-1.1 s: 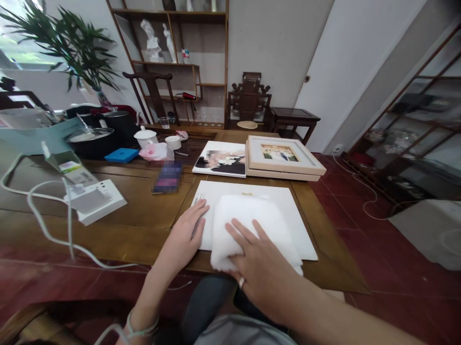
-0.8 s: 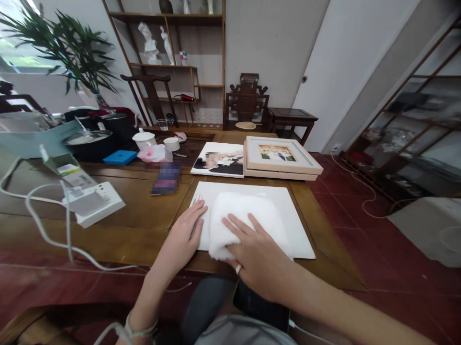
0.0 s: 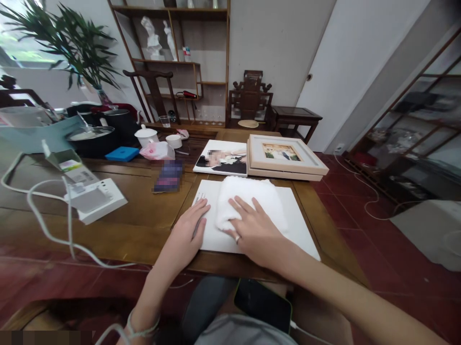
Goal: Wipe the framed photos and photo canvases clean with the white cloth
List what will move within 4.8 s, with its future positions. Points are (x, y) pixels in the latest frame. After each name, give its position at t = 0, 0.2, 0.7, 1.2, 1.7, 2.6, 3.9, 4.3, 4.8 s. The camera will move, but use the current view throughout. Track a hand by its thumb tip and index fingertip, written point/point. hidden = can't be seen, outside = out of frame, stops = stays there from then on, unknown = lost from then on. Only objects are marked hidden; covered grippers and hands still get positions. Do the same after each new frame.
white cloth: (251, 205) (247, 231) (245, 191) (240, 219) (242, 202) (245, 212) (248, 207) stops
right hand: (228, 230)/(226, 224) (222, 263)/(222, 256) (223, 211)/(222, 204) (214, 251)/(216, 240) (219, 226)/(219, 217) (223, 238)/(221, 232) (233, 236)/(227, 230) (233, 237)/(227, 231) (236, 238)/(228, 231)

